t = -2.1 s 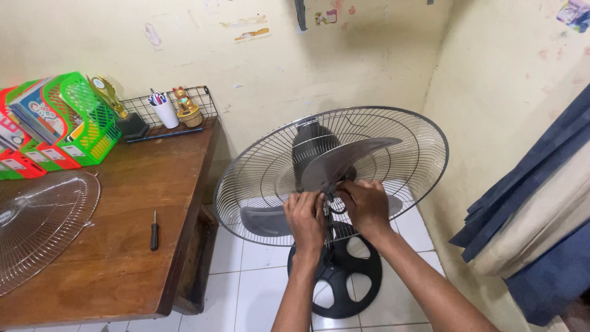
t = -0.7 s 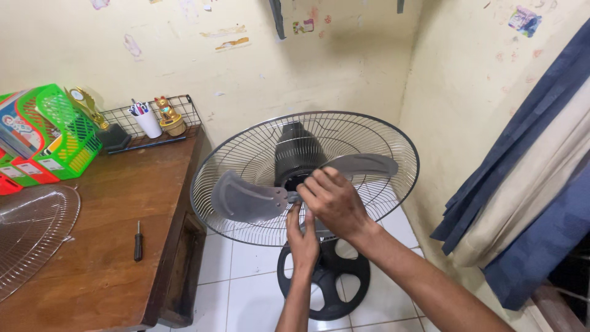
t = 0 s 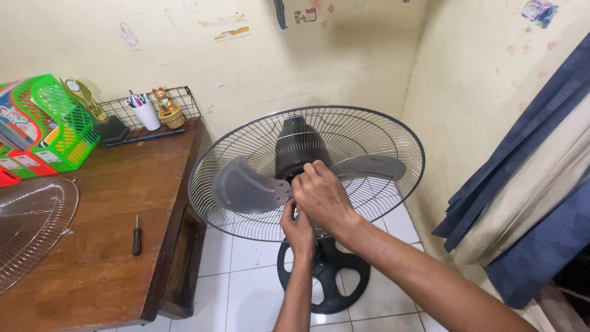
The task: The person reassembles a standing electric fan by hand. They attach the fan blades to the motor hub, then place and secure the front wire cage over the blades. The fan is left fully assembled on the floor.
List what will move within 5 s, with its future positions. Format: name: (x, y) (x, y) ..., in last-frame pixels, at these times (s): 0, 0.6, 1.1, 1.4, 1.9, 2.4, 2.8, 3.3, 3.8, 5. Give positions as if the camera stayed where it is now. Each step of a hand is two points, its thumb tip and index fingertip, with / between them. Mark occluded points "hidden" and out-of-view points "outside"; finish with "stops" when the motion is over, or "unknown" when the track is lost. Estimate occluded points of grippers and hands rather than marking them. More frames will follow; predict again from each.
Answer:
gray three-blade fan propeller: (293, 191) (302, 190) (305, 187) (308, 184) (310, 186) (300, 191) (297, 188) (305, 186) (310, 185) (311, 193)
left hand: (301, 202)/(304, 197) (300, 198)/(300, 196) (299, 194)/(298, 192) (300, 194)/(298, 191) (303, 193)/(302, 180) (314, 208)/(313, 199) (303, 195)/(305, 192) (300, 193)/(300, 192) (305, 189)/(304, 186) (294, 224)/(283, 208)
right hand: (307, 190)/(308, 185) (315, 189)/(312, 186) (315, 190)/(317, 186) (314, 189)/(318, 187) (318, 191)/(320, 186) (302, 200)/(302, 192) (307, 191)/(312, 185) (311, 188)/(313, 181) (318, 188)/(321, 182) (323, 222)/(326, 208)

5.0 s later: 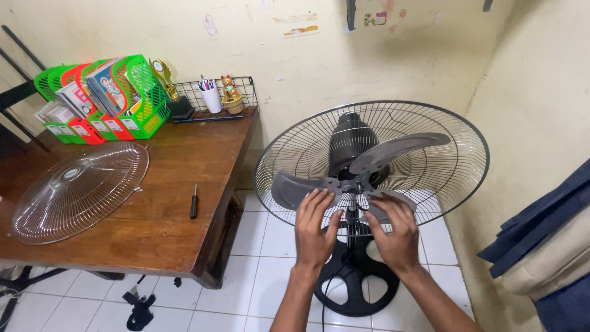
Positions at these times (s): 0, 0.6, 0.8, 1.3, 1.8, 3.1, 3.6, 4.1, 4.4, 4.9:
round front wire fan cage: (79, 187) (79, 187) (79, 187) (79, 187) (79, 187) (99, 178) (120, 186) (143, 181) (137, 167) (108, 156)
left hand: (339, 212)/(331, 195) (273, 230)/(257, 214) (229, 225)/(213, 211) (167, 219)/(151, 213) (128, 212)/(102, 208) (86, 220)/(80, 227) (96, 254)/(107, 244) (114, 247)/(123, 239) (122, 253)/(132, 246) (68, 286)/(100, 274)
right hand: (367, 215)/(372, 202) (286, 245)/(287, 223) (249, 241)/(250, 222) (183, 219)/(184, 204) (145, 209)/(151, 192) (160, 187)/(162, 188) (178, 178)/(171, 186) (212, 178)/(200, 185) (215, 169)/(206, 178) (235, 167)/(225, 181)

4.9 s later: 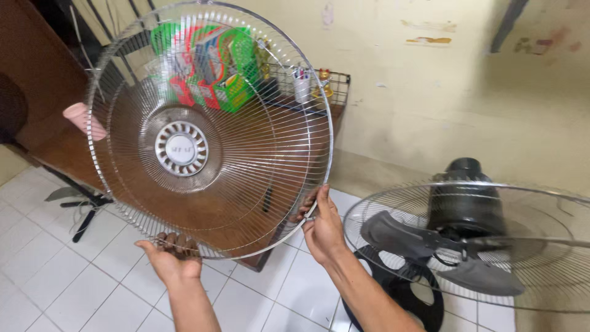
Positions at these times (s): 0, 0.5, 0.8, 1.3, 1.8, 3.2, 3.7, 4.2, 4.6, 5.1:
round front wire fan cage: (205, 134) (242, 152) (357, 182) (452, 241) (486, 286) (475, 324) (507, 285) (491, 279) (483, 275) (478, 271)
left hand: (141, 243)/(168, 240) (171, 267)/(192, 232) (237, 270)/(267, 272) (304, 297)/(326, 302) (329, 296)/(350, 296) (334, 277)/(322, 254) (349, 241)/(328, 209) (353, 232)/(332, 205) (352, 237)/(330, 206) (348, 238)/(327, 207)
right hand: (327, 187)/(312, 199) (444, 258)/(409, 266) (551, 327)/(514, 315) outside outside outside outside outside outside outside

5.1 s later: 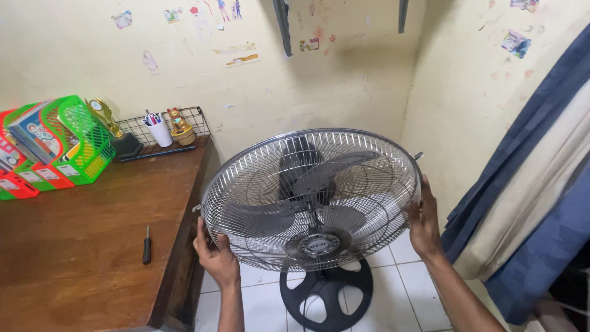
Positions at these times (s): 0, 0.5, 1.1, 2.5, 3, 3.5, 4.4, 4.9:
round front wire fan cage: (313, 207) (308, 200) (310, 202) (320, 192) (319, 193) (321, 189) (315, 198) (315, 198)
left hand: (223, 234)/(202, 219) (223, 227)/(198, 216) (214, 236)/(200, 219) (243, 232)/(196, 210) (236, 230)/(201, 204) (230, 227)/(192, 209) (234, 224)/(191, 207) (240, 226)/(191, 209)
right hand: (411, 200)/(425, 176) (409, 197)/(428, 175) (408, 190)/(413, 165) (225, 216)/(229, 165) (223, 216)/(224, 166) (286, 215)/(303, 191) (401, 200)/(415, 189) (405, 205)/(415, 194)

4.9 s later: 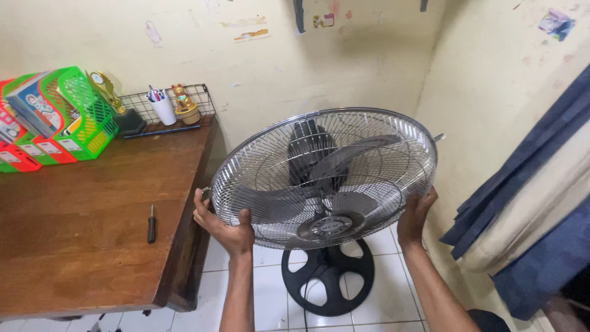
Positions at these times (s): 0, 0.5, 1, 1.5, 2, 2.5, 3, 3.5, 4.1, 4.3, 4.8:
left hand: (249, 210)/(198, 191) (250, 206)/(208, 191) (244, 210)/(208, 191) (266, 182)/(213, 155) (430, 177)/(418, 116) (430, 160)/(413, 133) (424, 149)/(416, 136) (435, 148)/(420, 145) (435, 148)/(418, 148) (436, 146)/(418, 146) (433, 141)/(416, 141)
right hand: (415, 195)/(425, 184) (425, 200)/(429, 189) (423, 198)/(428, 188) (401, 202)/(425, 182) (396, 203)/(431, 178) (443, 169)/(426, 160) (436, 159)/(430, 162) (434, 157)/(428, 162) (430, 157)/(428, 165) (428, 158)/(426, 165) (401, 199)/(441, 170)

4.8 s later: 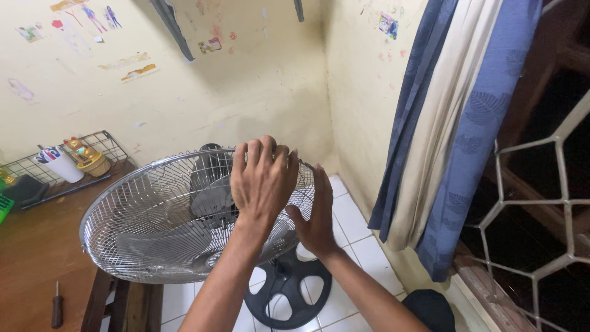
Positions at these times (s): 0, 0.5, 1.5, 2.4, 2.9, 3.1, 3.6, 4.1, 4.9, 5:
round front wire fan cage: (203, 221) (207, 220) (204, 223) (250, 196) (249, 193) (254, 191) (249, 191) stops
left hand: (291, 150)/(277, 153) (292, 148)/(279, 147) (154, 210)/(116, 191) (167, 270)/(142, 264) (174, 286)/(176, 272) (186, 283)/(203, 265) (186, 275)/(196, 248) (184, 271)/(188, 241) (196, 285)/(202, 271) (206, 278)/(204, 271)
right hand: (287, 207)/(318, 171) (305, 197)/(326, 167) (192, 208)/(193, 153) (138, 239)/(125, 188) (132, 259)/(116, 210) (126, 260)/(118, 209) (117, 258)/(117, 206) (118, 255)/(119, 204) (115, 258)/(119, 208) (120, 257)/(117, 216)

